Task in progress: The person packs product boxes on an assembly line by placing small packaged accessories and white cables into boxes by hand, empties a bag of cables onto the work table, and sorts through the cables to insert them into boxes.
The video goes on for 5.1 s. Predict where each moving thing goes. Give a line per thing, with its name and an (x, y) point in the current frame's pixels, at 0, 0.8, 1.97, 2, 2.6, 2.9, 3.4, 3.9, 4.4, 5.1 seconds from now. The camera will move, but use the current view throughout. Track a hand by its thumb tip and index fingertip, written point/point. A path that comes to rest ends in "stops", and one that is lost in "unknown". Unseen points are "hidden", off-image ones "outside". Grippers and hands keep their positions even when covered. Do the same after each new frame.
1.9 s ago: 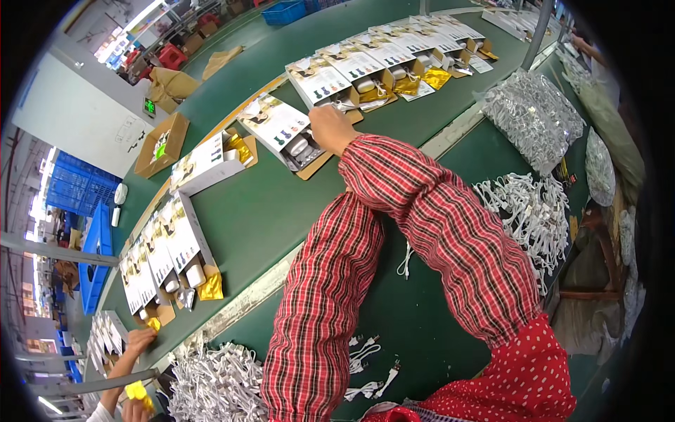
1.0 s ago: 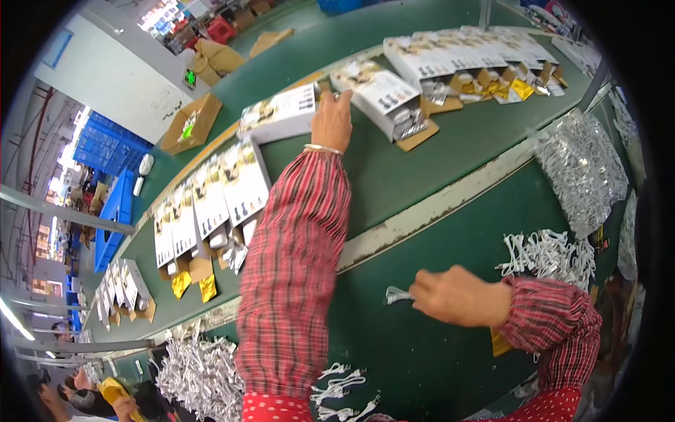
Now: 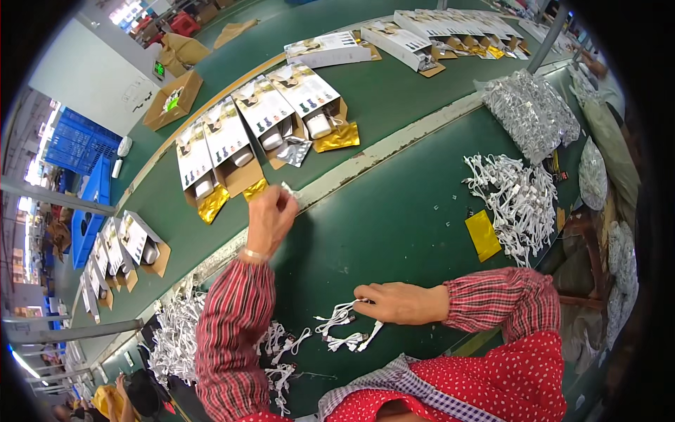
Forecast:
bundled white cable: (290, 192) (243, 187) (191, 157) (191, 157) hidden hidden hidden hidden hidden hidden
bundled white cable: (346, 308) (312, 123) hidden hidden hidden hidden hidden hidden hidden hidden
bundled white cable: (331, 323) (331, 323) (221, 350) (222, 351) (210, 318) (209, 214) (191, 171) hidden hidden hidden
bundled white cable: hidden hidden hidden hidden (174, 223) (187, 165) hidden hidden hidden hidden
bundled white cable: hidden hidden hidden hidden (276, 251) (276, 251) (276, 251) (210, 257) (128, 213) hidden
bundled white cable: hidden hidden hidden hidden hidden hidden hidden hidden (98, 358) (85, 238)
left hand: (294, 200)/(289, 203) (255, 192)/(255, 196) (187, 369)/(189, 345) (187, 373)/(189, 351) (155, 343)/(158, 342) (141, 255)/(147, 256) (132, 229)/(133, 218) (122, 360)/(113, 354) (106, 362)/(103, 357) (84, 247)/(82, 243)
right hand: (376, 314)/(367, 304) (302, 134)/(312, 135) (319, 225)/(324, 210) (317, 232)/(324, 219) (180, 218)/(189, 217) (176, 168)/(181, 168) (186, 176)/(184, 160) (144, 297)/(144, 294) (109, 255)/(103, 254) (147, 331)/(140, 326)

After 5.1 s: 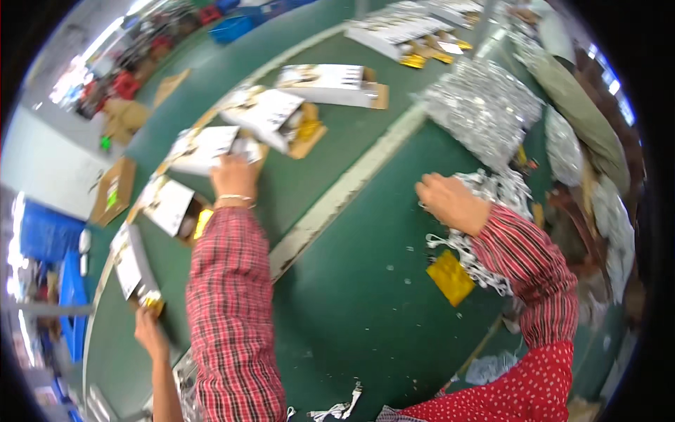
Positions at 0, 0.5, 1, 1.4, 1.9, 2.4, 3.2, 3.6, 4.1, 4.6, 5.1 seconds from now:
bundled white cable: (424, 204) (306, 234) hidden hidden hidden hidden hidden hidden hidden hidden hidden
bundled white cable: hidden (369, 274) (369, 274) (369, 274) (369, 274) (305, 316) (493, 260) (530, 223) (487, 226) (466, 212) (228, 372)
left hand: (224, 173)/(221, 168) (241, 346)/(227, 340) (179, 417)/(167, 408) (157, 416)/(155, 419) (159, 262)/(156, 249) (172, 285)/(167, 263) outside outside outside outside outside
right hand: (417, 210)/(416, 196) (308, 247)/(303, 235) (193, 204)/(190, 197) (384, 291)/(388, 266) (349, 338)/(341, 328) (335, 353)/(333, 344) (475, 336)/(480, 326) (531, 265)/(538, 256) (506, 255)/(513, 241) (470, 254)/(478, 246) outside

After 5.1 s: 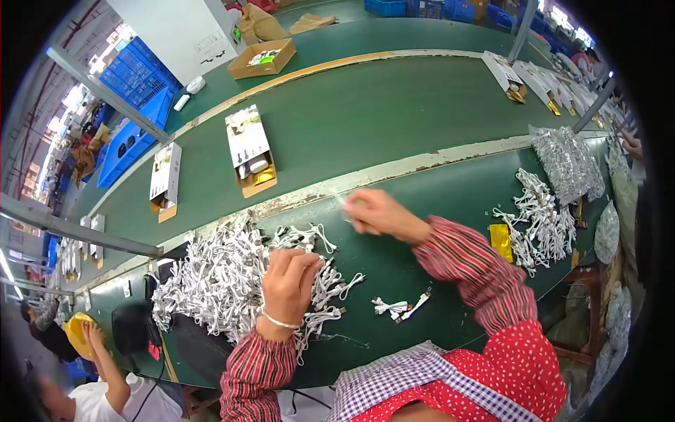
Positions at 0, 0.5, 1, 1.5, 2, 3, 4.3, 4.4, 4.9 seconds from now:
clear plastic bag of white cables: (564, 164) (564, 164) (564, 164) (557, 162) (562, 159) (435, 350) (389, 300) (383, 285) (360, 290)
bundled white cable: (344, 207) (283, 174) hidden hidden hidden hidden hidden hidden hidden
bundled white cable: (314, 260) (239, 254) (240, 208) (242, 176) (244, 153) hidden hidden hidden hidden
left hand: (313, 263)/(311, 259) (241, 242)/(239, 239) (203, 191)/(198, 203) (229, 182)/(231, 185) (239, 153)/(236, 161) (378, 342)/(371, 330) (368, 258)/(360, 266) (338, 262)/(330, 270) (309, 309)/(300, 315)
right hand: (347, 209)/(349, 215) (282, 166)/(282, 172) (440, 204)/(436, 207) (553, 153)/(566, 158) (575, 143)/(576, 143) (428, 307)/(418, 311) (426, 294)/(432, 289) (403, 301)/(410, 294) (391, 329)/(391, 328)

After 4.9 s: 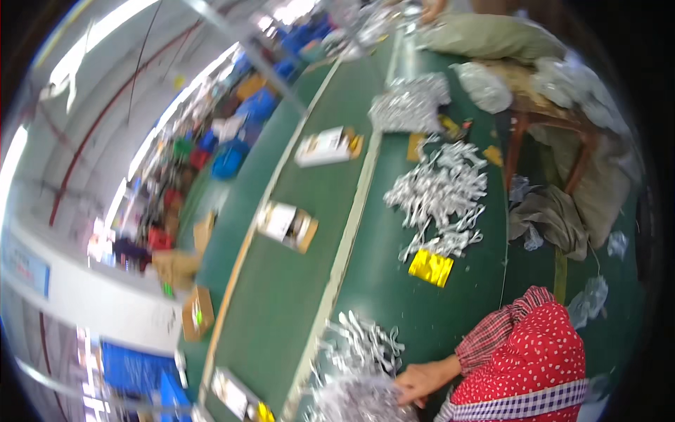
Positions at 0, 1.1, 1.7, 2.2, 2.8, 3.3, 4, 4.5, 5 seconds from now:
clear plastic bag of white cables: (361, 399) (287, 413) (562, 142) hidden hidden hidden hidden hidden hidden
bundled white cable: hidden hidden hidden (327, 364) (297, 380) (268, 370) hidden hidden hidden
bundled white cable: hidden hidden hidden hidden (377, 353) (291, 255) hidden hidden hidden
bundled white cable: hidden hidden hidden hidden (340, 368) (340, 368) (341, 363) (283, 374) hidden
bundled white cable: hidden hidden hidden hidden hidden hidden (322, 381) (343, 379) (279, 416)
left hand: outside (244, 417)/(255, 405) (315, 353)/(326, 333) (322, 373)/(321, 369) (306, 387)/(301, 388) (276, 371)/(281, 372) (328, 379)/(323, 372) (348, 389)/(345, 390) (283, 417)/(289, 421)
right hand: (399, 403)/(406, 398) (348, 362)/(347, 367) (594, 173)/(590, 174) (420, 284)/(401, 284) (369, 338)/(365, 335) (299, 257)/(304, 254) (363, 347)/(357, 340) (286, 367)/(296, 368) (395, 358)/(379, 361)

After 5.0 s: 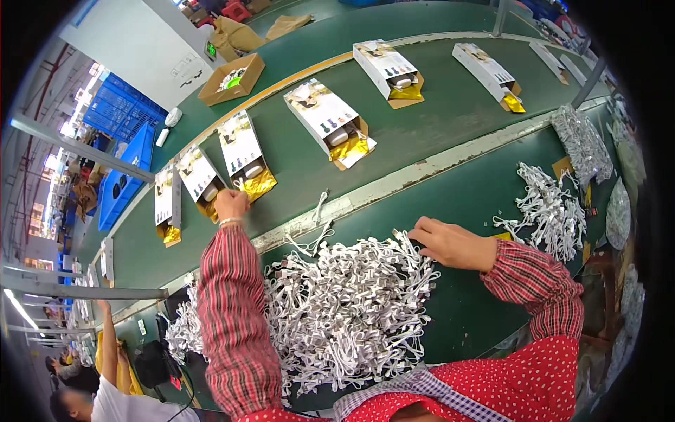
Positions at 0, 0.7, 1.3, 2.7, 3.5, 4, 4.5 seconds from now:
bundled white cable: (321, 207) (327, 212) (292, 185) hidden hidden hidden hidden
bundled white cable: (403, 238) (401, 265) (375, 264) hidden hidden hidden hidden
bundled white cable: hidden hidden hidden hidden hidden (259, 295) (235, 291)
left hand: (243, 190)/(241, 201) (324, 212)/(316, 209) (301, 186)/(297, 182) (265, 269)/(259, 263) (244, 294)/(237, 292) (257, 309)/(253, 302) (229, 293)/(230, 302)
right hand: (424, 255)/(414, 239) (405, 264)/(411, 256) (390, 271)/(393, 263) (364, 377)/(354, 347) (374, 355)/(379, 345) (392, 341)/(397, 330) unknown

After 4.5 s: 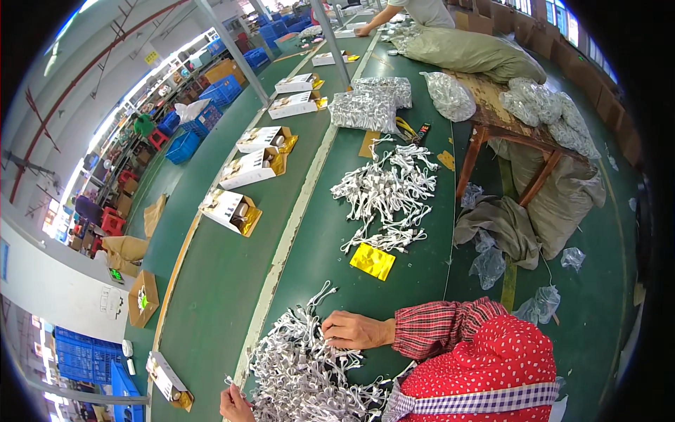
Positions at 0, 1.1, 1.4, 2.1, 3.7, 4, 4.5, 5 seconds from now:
bundled white cable: (231, 383) (222, 389) (224, 388) (219, 385) (181, 345) hidden hidden hidden
bundled white cable: hidden hidden hidden (230, 380) (173, 300) (173, 300) hidden hidden
bundled white cable: hidden hidden hidden hidden (279, 332) (281, 337) (202, 337) (188, 334)
bundled white cable: hidden hidden hidden hidden hidden hidden (247, 354) (224, 383)
left hand: (228, 386)/(234, 393) (222, 390)/(228, 393) (224, 390)/(229, 393) (221, 393)/(221, 393) (188, 344)/(188, 345) (195, 328)/(195, 329) (243, 357)/(241, 357) (221, 379)/(218, 380)

